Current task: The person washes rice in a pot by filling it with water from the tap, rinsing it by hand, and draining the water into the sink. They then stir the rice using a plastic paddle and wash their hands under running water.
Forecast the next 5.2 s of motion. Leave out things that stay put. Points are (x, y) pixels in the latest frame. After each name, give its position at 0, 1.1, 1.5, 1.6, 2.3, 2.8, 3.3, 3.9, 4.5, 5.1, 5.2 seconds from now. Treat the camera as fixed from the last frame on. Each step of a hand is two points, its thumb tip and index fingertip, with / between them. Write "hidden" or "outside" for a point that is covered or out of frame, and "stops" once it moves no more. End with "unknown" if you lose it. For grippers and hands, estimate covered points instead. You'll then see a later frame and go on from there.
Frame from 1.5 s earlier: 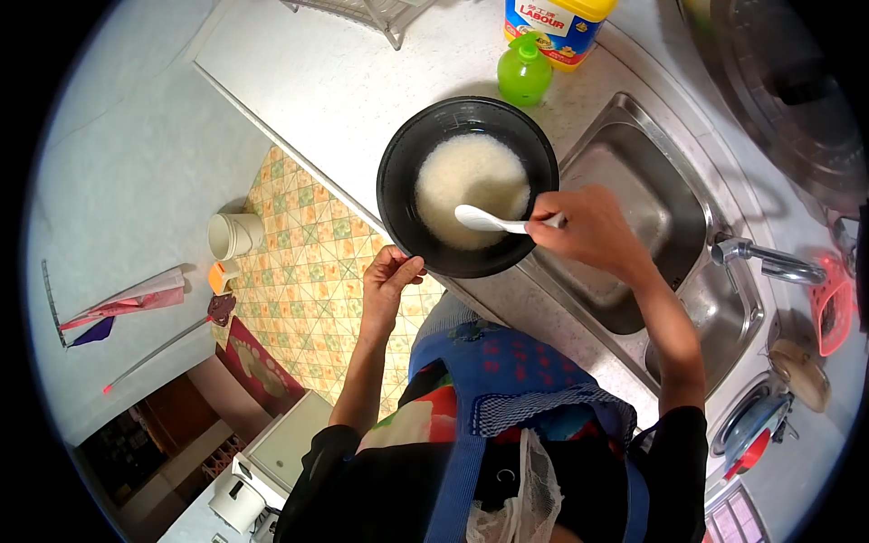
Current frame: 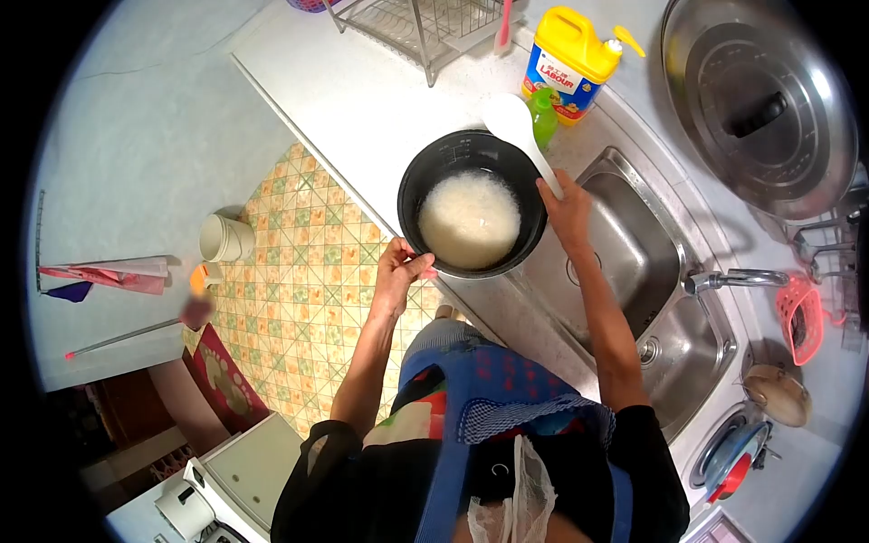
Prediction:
white plastic rice paddle: (525, 141) (480, 210) (456, 202) (469, 190) (527, 186) (509, 239) (478, 220) (550, 179) (511, 175) (513, 220) (514, 199)
left hand: (429, 258)/(416, 255) (417, 251)/(409, 247) (417, 250)/(409, 246) (417, 250)/(409, 246) (418, 249)/(410, 246) (418, 250)/(410, 245) (418, 249)/(410, 244) (418, 244)/(408, 239) (422, 248)/(410, 246) (394, 263)/(392, 264) (390, 287)/(389, 286)
right hand: (542, 188)/(550, 181) (509, 212)/(506, 202) (486, 200)/(485, 190) (493, 193)/(494, 184) (550, 196)/(543, 188) (530, 230)/(526, 227) (507, 231)/(499, 219) (546, 236)/(551, 237) (542, 215)/(555, 210) (545, 198)/(534, 193) (542, 177)/(532, 174)

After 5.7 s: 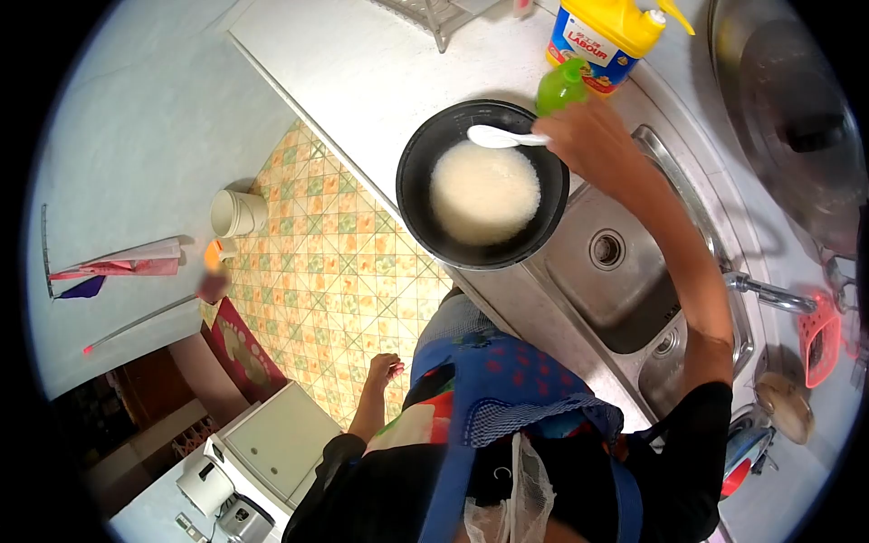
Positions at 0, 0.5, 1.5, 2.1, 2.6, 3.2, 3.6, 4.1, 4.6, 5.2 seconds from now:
white plastic rice paddle: (509, 138) (508, 208) (510, 221) stops
left hand: (396, 353)/(397, 356) (376, 274)/(374, 273) (724, 295)/(721, 295) (726, 270)/(720, 267) (651, 241)/(676, 240) (619, 246)/(636, 251) (630, 256)/(647, 264) (621, 248)/(636, 251) (697, 249)/(705, 260) (683, 277)/(672, 285)
right hand: (554, 145)/(543, 134) (539, 246)/(541, 227) (719, 299)/(724, 306) (726, 276)/(723, 258) (700, 243)/(687, 226) (712, 217)/(665, 185) (713, 272)/(709, 253) (642, 193)/(596, 175) (713, 275)/(706, 258) (719, 312)/(726, 306)

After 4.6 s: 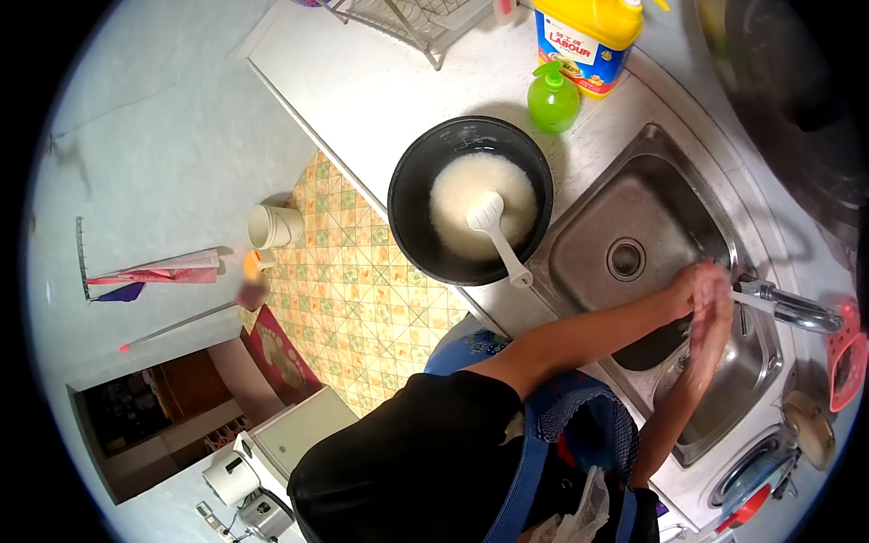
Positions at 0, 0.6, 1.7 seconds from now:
left hand: (709, 258)/(719, 270) (698, 290)/(687, 298) (664, 354)/(669, 339)
right hand: (725, 288)/(718, 269) (739, 327)/(748, 320) (737, 343)/(757, 331)

